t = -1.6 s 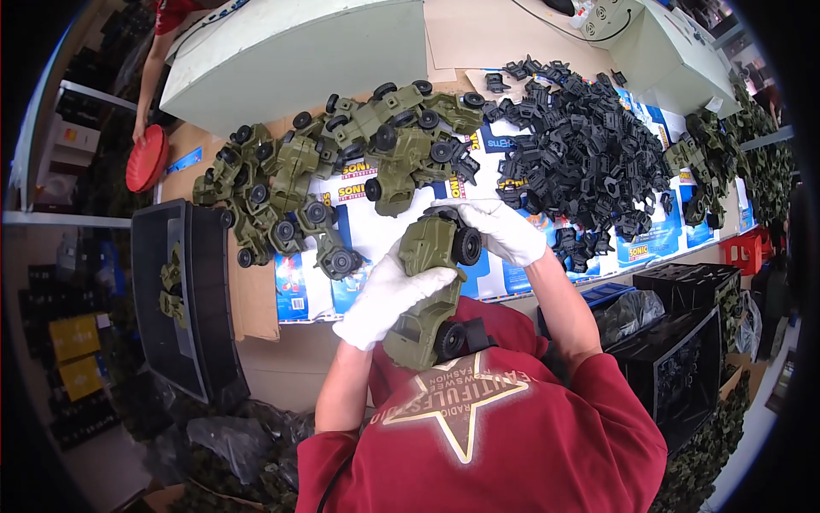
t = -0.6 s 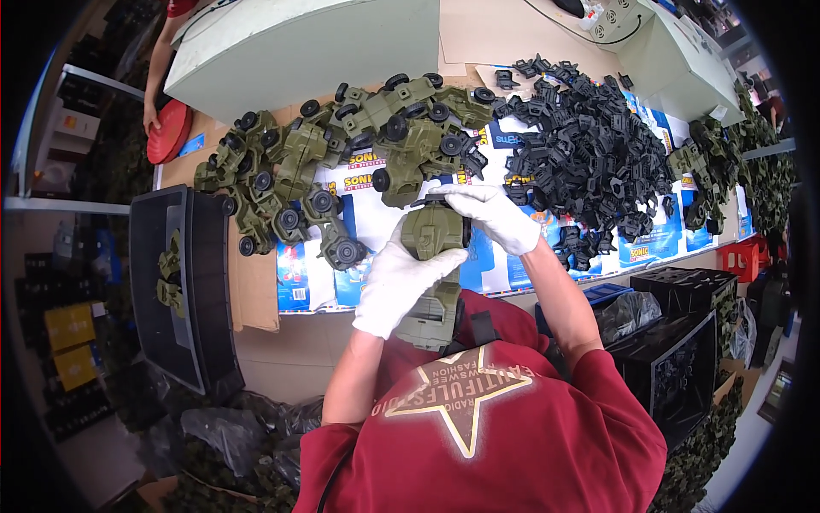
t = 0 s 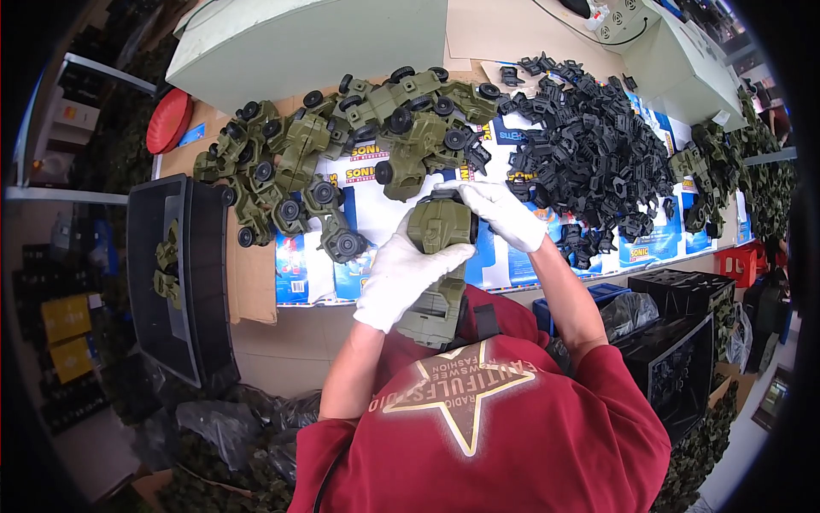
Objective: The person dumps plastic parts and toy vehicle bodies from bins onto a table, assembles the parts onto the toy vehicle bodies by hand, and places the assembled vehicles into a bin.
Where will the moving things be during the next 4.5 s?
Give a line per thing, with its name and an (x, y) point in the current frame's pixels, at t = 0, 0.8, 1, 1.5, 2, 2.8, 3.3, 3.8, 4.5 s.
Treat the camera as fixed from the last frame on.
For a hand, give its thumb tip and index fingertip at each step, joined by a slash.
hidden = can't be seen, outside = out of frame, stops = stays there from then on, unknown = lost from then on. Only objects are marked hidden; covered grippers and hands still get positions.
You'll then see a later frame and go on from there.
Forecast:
olive green toy vehicle: (437, 269) (423, 286) (421, 295) (156, 278) (165, 232) stops
olive green toy vehicle: (333, 221) (333, 221) (333, 221) (333, 221) (335, 221) (391, 255) (392, 250) (421, 276) (425, 261)
black plastic part: (443, 195) (420, 224) (413, 236) hidden hidden hidden hidden hidden hidden
black plastic part: hidden (498, 220) (498, 220) (498, 220) (499, 214) (499, 212) (504, 220) (448, 203) (440, 198)
left hand: (467, 250)/(445, 220) (415, 250)/(411, 215) (400, 245)/(402, 229) (110, 268)/(109, 272) (352, 232)/(342, 229) (381, 261)/(411, 240) (399, 261)/(371, 216) (438, 273)/(436, 250) (447, 258)/(407, 224)
right hand: (459, 194)/(440, 186) (430, 241)/(427, 214) (422, 245)/(417, 226) (512, 211)/(516, 203) (490, 221)/(505, 208) (487, 216)/(490, 200) (484, 245)/(490, 223) (460, 207)/(437, 197) (451, 198)/(433, 193)

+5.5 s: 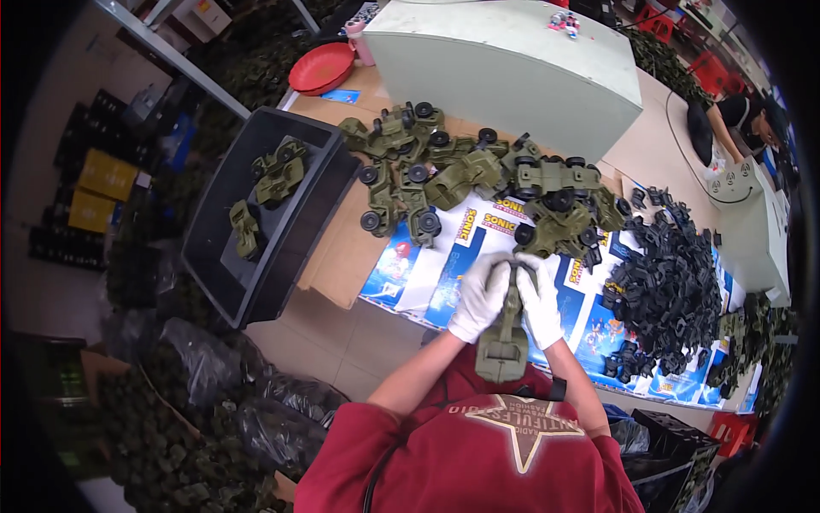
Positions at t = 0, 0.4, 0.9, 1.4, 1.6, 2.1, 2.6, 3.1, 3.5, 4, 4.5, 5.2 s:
olive green toy vehicle: (506, 321) (262, 190) (281, 189) hidden hidden hidden hidden hidden hidden hidden hidden hidden
olive green toy vehicle: (466, 177) (466, 177) (502, 164) (464, 226) (497, 287) (553, 324) (552, 326) (544, 330) (548, 323) (547, 329) (529, 328) (285, 166)
black plastic part: hidden hidden hidden (604, 343) (602, 328) (590, 309) (595, 289) (585, 288) (589, 279) (567, 279) (541, 276) hidden
left hand: (503, 265)/(504, 255) (229, 179)/(225, 197) (489, 189)/(477, 155) (478, 205)/(462, 187) (510, 272)/(500, 244) (564, 342)/(558, 274) (570, 336)/(565, 269) (566, 330)/(558, 279) (570, 324)/(559, 275) (566, 303)/(553, 257) (544, 294)/(540, 261) (269, 168)/(283, 179)
right hand: (523, 275)/(525, 259) (561, 318)/(560, 317) (557, 337)/(558, 335) (595, 345)/(611, 345) (593, 329)/(608, 332) (593, 307)/(595, 296) (596, 319)/(591, 276) (596, 310)/(582, 280) (595, 296)/(584, 271) (561, 296)/(570, 270) (557, 281)/(549, 270) (561, 291)/(562, 285)

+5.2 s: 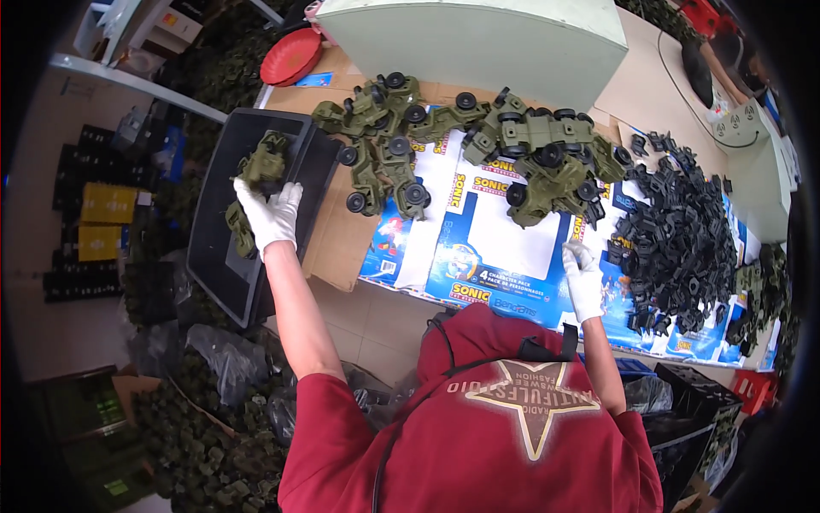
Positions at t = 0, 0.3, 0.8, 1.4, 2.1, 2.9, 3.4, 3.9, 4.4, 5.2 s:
olive green toy vehicle: (404, 177) (403, 176) (443, 231) (431, 246) (495, 267) (547, 293) (549, 292) (555, 299) (540, 305) (254, 182)
black plastic part: hidden hidden hidden (607, 245) (593, 253) (573, 230) (569, 228) (549, 229) (536, 244) hidden
left hand: (246, 173)/(266, 178) (419, 197)/(394, 187) (457, 259)/(455, 242) (436, 239)/(428, 217) (493, 262)/(495, 234) (552, 288)/(555, 243) (552, 287)/(555, 243) (552, 273)/(526, 213) (529, 249)/(528, 231) (238, 189)/(224, 206)
right hand: (565, 253)/(567, 246) (568, 281)/(567, 277) (569, 292)/(569, 288) (604, 257)/(615, 245) (588, 257)/(606, 245) (591, 242)/(566, 220) (591, 244)/(563, 219) (565, 234)/(543, 223) (541, 254)/(543, 237) (565, 288)/(567, 286)

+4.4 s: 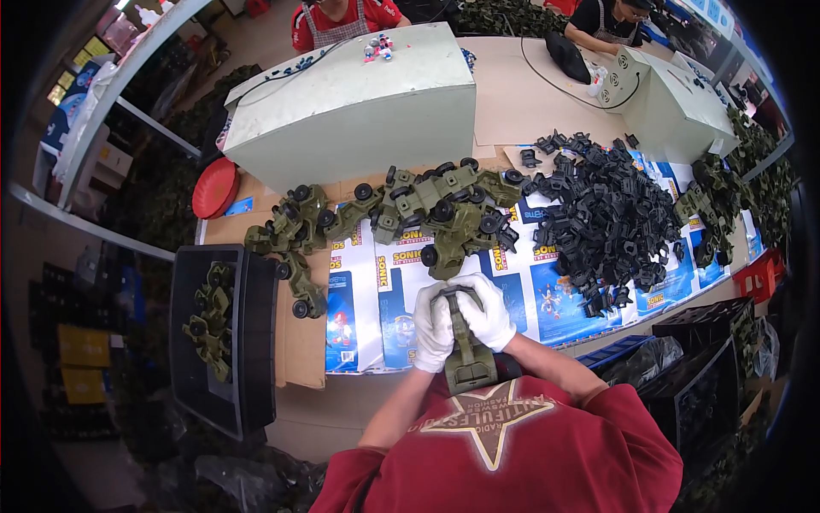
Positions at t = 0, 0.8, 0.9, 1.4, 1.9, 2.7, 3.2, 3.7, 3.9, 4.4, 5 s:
olive green toy vehicle: (465, 340) (210, 315) (213, 298) (213, 298) (213, 298) (213, 298) (213, 298) hidden hidden hidden hidden
olive green toy vehicle: (436, 191) (436, 191) (436, 191) (437, 191) (456, 300) (464, 318) (443, 288) (440, 290) (422, 298) (430, 328) (432, 327)
black plastic part: hidden hidden hidden hidden hidden hidden hidden hidden hidden (536, 245) (517, 272)
left hand: (446, 298)/(443, 283) (199, 324)/(191, 341) (233, 290)/(219, 292) (414, 231)/(402, 187) (398, 318)/(440, 311) (414, 310)/(448, 324) (425, 307)/(400, 276) (422, 285)/(422, 274) (414, 284)/(408, 274) (439, 314)/(425, 290) (437, 322)/(427, 292)
right hand: (459, 297)/(456, 282) (512, 313)/(514, 311) (513, 312)/(515, 309) (523, 316)/(524, 314) (503, 271)/(489, 241) (492, 306)/(481, 257) (469, 307)/(479, 270) (457, 326)/(475, 284) (449, 349)/(457, 301) (531, 258)/(541, 244) (518, 273)/(523, 267)

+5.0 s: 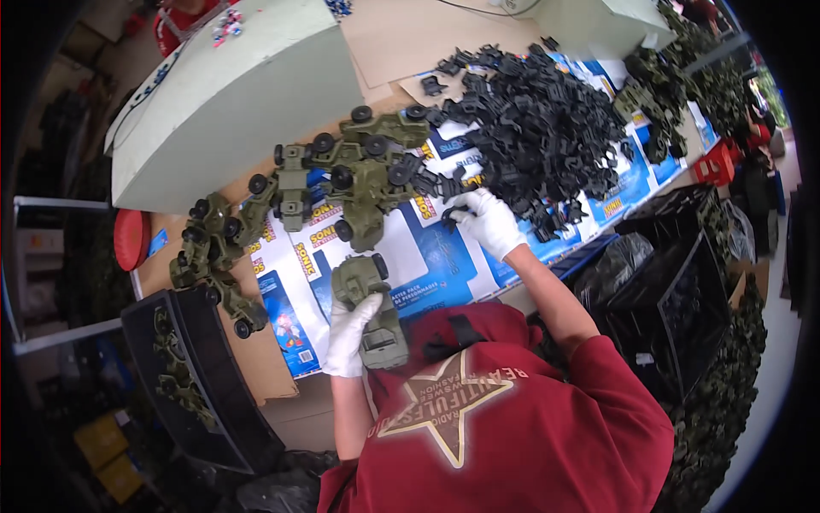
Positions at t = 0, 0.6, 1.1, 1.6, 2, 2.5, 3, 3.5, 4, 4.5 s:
olive green toy vehicle: (370, 310) (378, 310) (394, 308) (394, 302) (395, 303) (395, 301) (394, 290) (392, 301) (402, 277) (172, 347)
black plastic part: (454, 214) (446, 240) (404, 231) (399, 225) (400, 227) (397, 226) (380, 239) (361, 254) (378, 227) hidden
left hand: (378, 298)/(359, 267) (391, 297)/(371, 261) (405, 302)/(391, 251) (407, 292)/(396, 246) (407, 291)/(399, 249) (404, 288)/(395, 245) (390, 281)/(348, 230) (384, 277)/(348, 245) (390, 255)/(353, 237) (158, 341)/(162, 339)
right hand: (454, 216)/(459, 207) (445, 245)/(454, 225) (408, 249)/(386, 215) (420, 232)/(391, 215) (424, 234)/(391, 217) (423, 221)/(390, 216) (394, 235)/(376, 234) (376, 250)/(364, 239) (395, 218)/(384, 218) (389, 237)/(383, 213)

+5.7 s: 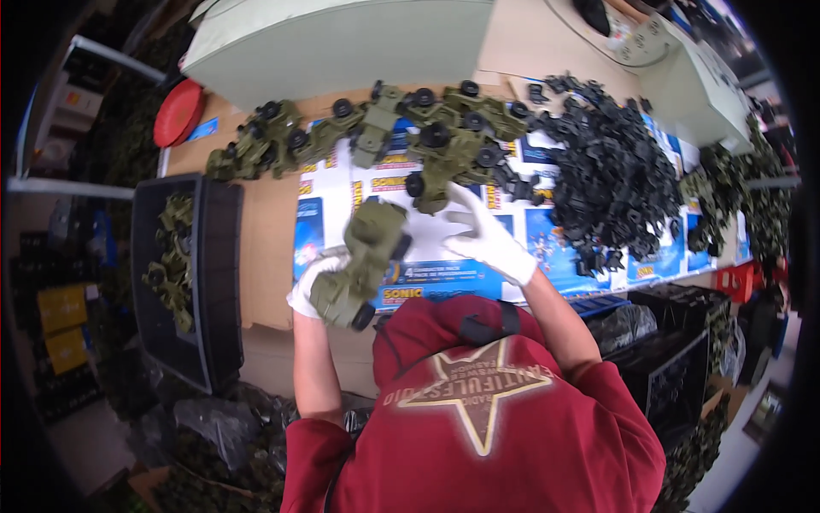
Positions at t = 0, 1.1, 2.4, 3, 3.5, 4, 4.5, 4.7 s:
olive green toy vehicle: (360, 263) (411, 270) (452, 281) (449, 278) (453, 283) (416, 277) (167, 230) (167, 230)
black plastic part: hidden (515, 186) (475, 217) (469, 214) (440, 223) hidden hidden hidden
left hand: (339, 259)/(353, 248) (397, 250)/(407, 239) (459, 265)/(463, 240) (458, 264)/(458, 230) (452, 259)/(423, 213) (401, 225)/(389, 210) (192, 229)/(182, 235) (419, 178)/(385, 142)
right hand: (444, 243)/(451, 185) (517, 200)/(518, 171) (490, 229)/(467, 208) (491, 223)/(463, 206) (469, 224)/(442, 211) (438, 213)/(434, 191) (513, 233)/(512, 232) (503, 244)/(504, 241)

